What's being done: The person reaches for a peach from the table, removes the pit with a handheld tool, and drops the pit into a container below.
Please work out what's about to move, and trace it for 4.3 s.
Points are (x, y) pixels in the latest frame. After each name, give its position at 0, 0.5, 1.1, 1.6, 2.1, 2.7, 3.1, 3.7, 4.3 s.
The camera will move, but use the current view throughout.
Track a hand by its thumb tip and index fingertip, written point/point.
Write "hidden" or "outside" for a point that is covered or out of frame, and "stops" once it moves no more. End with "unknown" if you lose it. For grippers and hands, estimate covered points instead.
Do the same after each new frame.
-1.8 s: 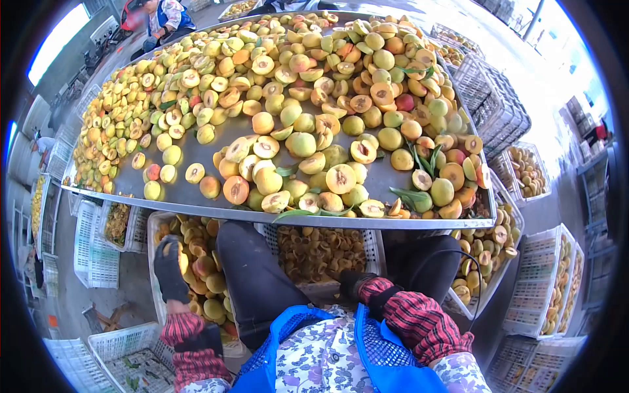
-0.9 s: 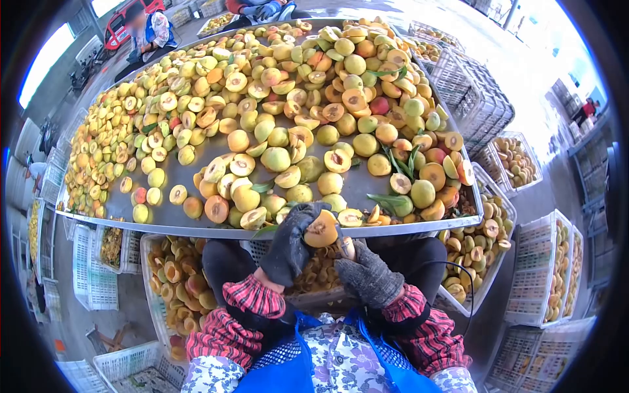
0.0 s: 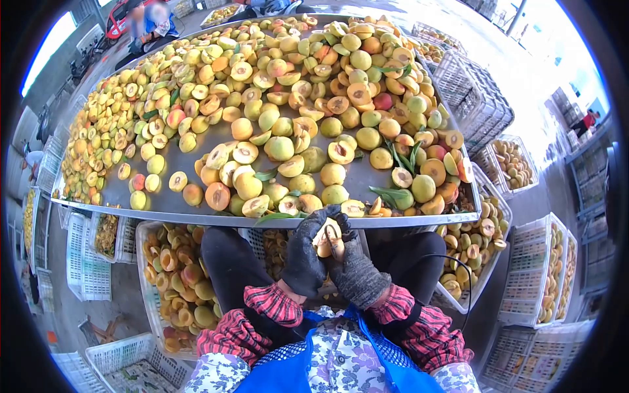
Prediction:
metal pitting tool: (334, 244) (325, 255) (319, 263) (317, 279) (317, 282) (306, 252) (290, 249) (298, 247) (285, 264)
orange-fleshed peach half: (326, 238) (321, 247) (315, 250) (284, 241) hidden hidden hidden hidden hidden
orange-fleshed peach half: (217, 196) (217, 196) (217, 196) (217, 196) (217, 196) (228, 188) (269, 244) (286, 246) (294, 244)
left hand: (321, 223)/(337, 212) (325, 244)/(326, 228) (315, 238)/(316, 236) (263, 235)/(266, 227) (206, 197)/(192, 193) (233, 190)/(228, 182) (274, 243)/(278, 231) (277, 239)/(283, 224) (285, 239)/(290, 228)
right hand: (325, 264)/(328, 231) (320, 276)/(321, 256) (308, 285)/(313, 280) (319, 296)/(316, 293) (318, 295)/(317, 287) (306, 274)/(309, 268) (291, 273)/(297, 264) (292, 275)/(300, 259) (290, 289)/(289, 289)

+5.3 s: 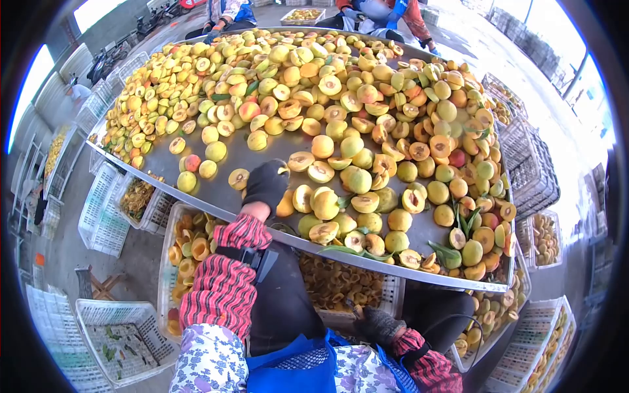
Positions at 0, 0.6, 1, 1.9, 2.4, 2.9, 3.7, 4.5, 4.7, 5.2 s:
metal pitting tool: (355, 309) (372, 292) (379, 269) (368, 289) (358, 297) (357, 299) (360, 297) (362, 296) stops
yellow peach half: (303, 198) (317, 213) (361, 282) (363, 286) (357, 290) (356, 284) hidden hidden hidden hidden
orange-skinned peach half: (284, 203) (284, 203) (284, 203) (284, 203) (284, 203) (284, 203) (284, 203) (284, 221) (292, 219) (292, 210)
yellow peach half: (239, 179) (239, 179) (239, 179) (239, 179) (239, 179) (239, 179) (239, 179) (239, 179) (239, 179) (252, 184)
left hand: (288, 175)/(282, 169) (321, 214)/(322, 194) (367, 286)/(380, 261) (363, 272)/(372, 261) (360, 287)/(366, 271) (357, 292)/(361, 277) (207, 246)/(204, 235) (277, 210)/(293, 208) (287, 211)/(297, 206) (253, 173)/(248, 170)
right hand: (355, 325)/(364, 318) (364, 309)/(367, 305) (364, 283)/(369, 277) (356, 309)/(363, 297) (355, 314)/(362, 303) (346, 316)/(342, 314) (354, 333)/(354, 326) (357, 315)/(362, 310) (360, 315)/(364, 313) (361, 312)/(364, 311)

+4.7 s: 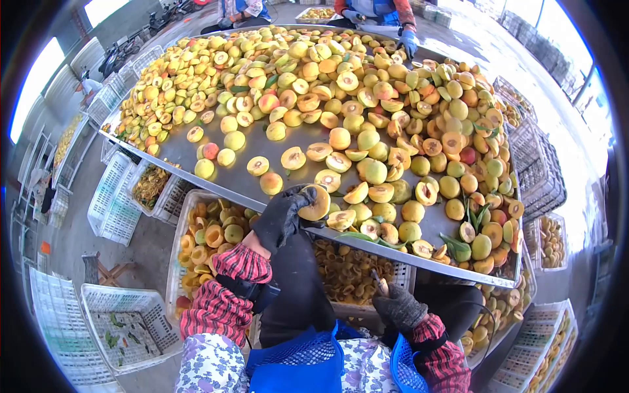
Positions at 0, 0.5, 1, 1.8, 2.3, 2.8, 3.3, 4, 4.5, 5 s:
metal pitting tool: (379, 284) (379, 282) (377, 272) (384, 274) (378, 272) (373, 280) (366, 281) (356, 278) (355, 280) hidden
yellow peach half: (258, 166) (272, 170) (292, 176) (369, 256) (375, 264) (374, 265) (372, 267) (359, 265) (360, 266) (260, 242)
left hand: (308, 194)/(318, 191) (275, 159)/(269, 157) (291, 173)/(298, 163) (383, 263)/(386, 236) (374, 248)/(385, 243) (381, 266)/(380, 247) (383, 270)/(386, 256) (361, 254)/(366, 251) (360, 252)/(370, 257) (252, 222)/(262, 223)
right hand: (373, 302)/(377, 300) (375, 299)/(377, 298) (371, 292)/(373, 290) (376, 293)/(381, 286) (361, 302)/(368, 291) (360, 300)/(367, 294) (351, 303)/(362, 290) (352, 297)/(359, 286) (344, 303)/(344, 298) (363, 313)/(364, 302)

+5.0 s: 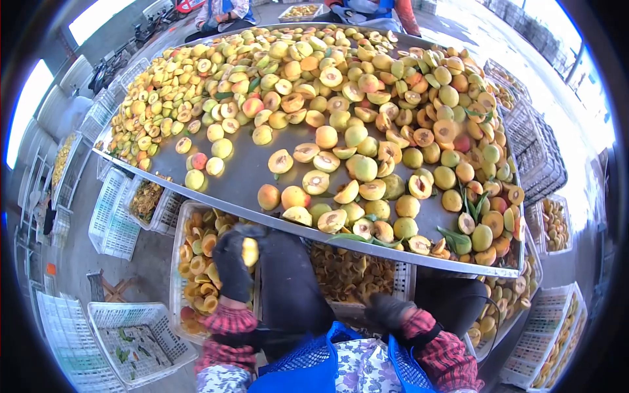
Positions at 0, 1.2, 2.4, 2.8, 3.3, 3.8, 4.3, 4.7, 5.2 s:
metal pitting tool: hidden (360, 273) (347, 290) (371, 297) (373, 284) (375, 270) (368, 265) (373, 265) (364, 281)
yellow peach half: (280, 161) (316, 263) (348, 272) (237, 252) hidden hidden hidden hidden hidden
orange-fleshed peach half: (306, 152) (306, 152) (306, 152) (306, 152) (315, 148) (299, 171) (348, 254) (360, 265) (365, 267)
left hand: (239, 232)/(249, 232) (307, 236)/(330, 230) (345, 254)/(357, 254) (237, 236)/(238, 231) (313, 153)/(320, 126) (305, 171)/(310, 157) (346, 244)/(361, 231) (350, 243)/(372, 236) (367, 268)/(371, 251)
right hand: (362, 314)/(363, 302) (354, 294)/(354, 281) (348, 310)/(339, 311) (364, 311)/(367, 303) (363, 312)/(366, 304) (367, 292)/(371, 284) (360, 287)/(368, 278) (362, 288)/(370, 276) (358, 304)/(359, 286)

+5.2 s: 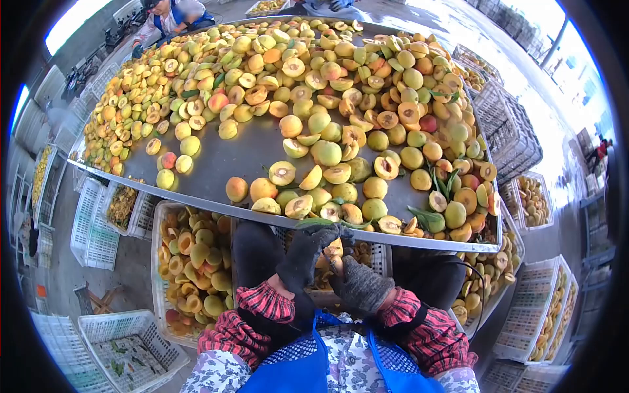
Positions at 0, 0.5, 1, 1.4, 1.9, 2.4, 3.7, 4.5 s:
metal pitting tool: (334, 263) (336, 282) (348, 274) (354, 271) (349, 243) (349, 242) (334, 267) (361, 252)
orange-fleshed peach half: (333, 250) (283, 238) hidden hidden hidden hidden hidden hidden
yellow peach half: (282, 173) (282, 173) (282, 173) (288, 148) (326, 230) (340, 242) (333, 255) (198, 232)
left hand: (335, 249)/(337, 232) (285, 232)/(290, 220) (272, 149)/(262, 154) (293, 143)/(296, 134) (320, 208)/(339, 196) (333, 222)/(347, 214) (337, 254)/(337, 240) (200, 217)/(197, 211)
right hand: (331, 287)/(330, 269) (339, 298)/(331, 295) (336, 301)/(338, 290) (351, 284)/(355, 276) (345, 267)/(349, 248) (341, 269)/(341, 240) (328, 293)/(325, 288) (362, 270)/(362, 261)

